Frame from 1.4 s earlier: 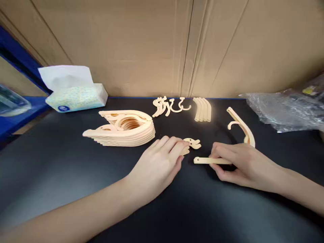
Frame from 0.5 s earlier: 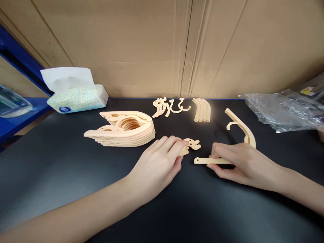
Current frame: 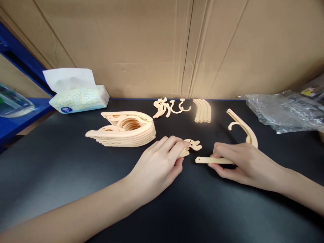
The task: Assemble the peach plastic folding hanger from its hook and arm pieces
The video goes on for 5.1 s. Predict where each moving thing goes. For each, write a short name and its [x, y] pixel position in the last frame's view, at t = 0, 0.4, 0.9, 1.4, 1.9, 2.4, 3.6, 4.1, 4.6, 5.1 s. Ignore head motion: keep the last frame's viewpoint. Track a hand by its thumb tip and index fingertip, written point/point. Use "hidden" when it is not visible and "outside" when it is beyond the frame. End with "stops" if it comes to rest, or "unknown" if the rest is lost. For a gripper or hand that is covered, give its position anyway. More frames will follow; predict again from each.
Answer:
peach folding hanger body with hook: [252, 142] [251, 142] [251, 142] [250, 143] [250, 144] [252, 143] [245, 151] [241, 151] [244, 150] [244, 149]
peach notched hanger end piece: [186, 151] [185, 154] [185, 156] [184, 163] [185, 164] [189, 164] [189, 174] [188, 173] [186, 170] [187, 169]
left hand: [177, 155]/[190, 148] [176, 156]/[194, 147] [172, 157]/[192, 151] [183, 161]/[182, 165] [180, 164]/[185, 169] [181, 165]/[184, 172] [204, 181]/[178, 173] [204, 179]/[178, 173] [200, 174]/[177, 172] [200, 174]/[177, 173]
right hand: [214, 160]/[221, 168] [214, 161]/[220, 168] [214, 163]/[221, 169] [214, 164]/[220, 172] [213, 167]/[220, 172] [214, 167]/[221, 172] [212, 175]/[218, 179] [211, 175]/[222, 181] [210, 172]/[218, 178] [210, 171]/[217, 177]

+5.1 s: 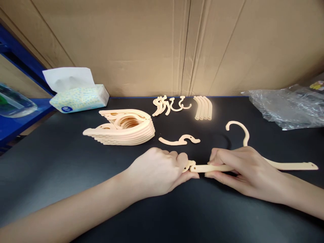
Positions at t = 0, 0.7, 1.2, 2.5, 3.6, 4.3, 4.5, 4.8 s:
peach folding hanger body with hook: [246, 146] [244, 149] [243, 148] [236, 141] [223, 140] [219, 152] [220, 159] [223, 175]
peach notched hanger end piece: [186, 167] [187, 170] [187, 173] [168, 151] [199, 154] [200, 165] hidden hidden
left hand: [198, 173]/[176, 171] [196, 172]/[176, 171] [200, 173]/[177, 171] [191, 180]/[190, 179] [189, 171]/[201, 167] [183, 170]/[201, 172] [185, 169]/[198, 169] [184, 173]/[205, 162]
right hand: [210, 170]/[217, 175] [209, 171]/[217, 177] [209, 172]/[219, 176] [241, 146]/[254, 152] [222, 146]/[245, 151] [223, 156]/[249, 160] [225, 163]/[244, 167] [232, 174]/[243, 181]

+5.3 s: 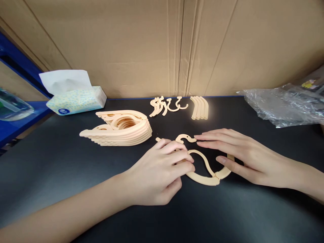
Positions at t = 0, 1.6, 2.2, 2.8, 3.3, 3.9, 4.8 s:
peach folding hanger body with hook: [215, 178] [178, 176] [172, 169] [188, 172] [188, 170] [189, 168] [193, 170]
peach notched hanger end piece: [178, 138] [221, 143] [229, 154] [231, 164] [232, 156] [221, 158] [217, 163]
left hand: [180, 171]/[193, 174] [190, 177]/[188, 164] [182, 163]/[182, 163] [191, 179]/[190, 170] [189, 172]/[184, 175] [190, 171]/[187, 173] [193, 174]/[185, 179]
right hand: [217, 158]/[197, 147] [231, 150]/[225, 150] [217, 161]/[223, 163] [218, 171]/[225, 166] [218, 160]/[228, 165] [214, 167]/[209, 167] [217, 167]/[222, 170]

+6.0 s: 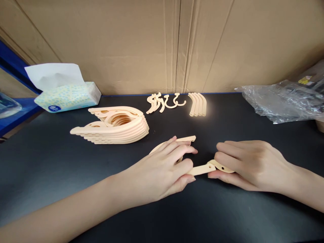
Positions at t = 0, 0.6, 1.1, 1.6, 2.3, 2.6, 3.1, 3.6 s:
peach folding hanger body with hook: [193, 171] [193, 172] [193, 173] [171, 178] [170, 174] [172, 176] [175, 177] [178, 178]
peach notched hanger end piece: [226, 169] [226, 170] [227, 173] [227, 177] [201, 171] [202, 175] [202, 169] [203, 162]
left hand: [192, 176]/[184, 179] [193, 176]/[186, 177] [193, 178]/[187, 180] [174, 152]/[185, 149] [176, 148]/[181, 143] [182, 152]/[183, 149] [185, 156]/[187, 153] [190, 163]/[191, 152]
right hand: [211, 171]/[226, 169] [212, 169]/[228, 172] [212, 168]/[229, 175] [223, 175]/[225, 186] [215, 196]/[222, 194] [221, 181]/[220, 194] [221, 171]/[218, 187] [217, 162]/[225, 174]

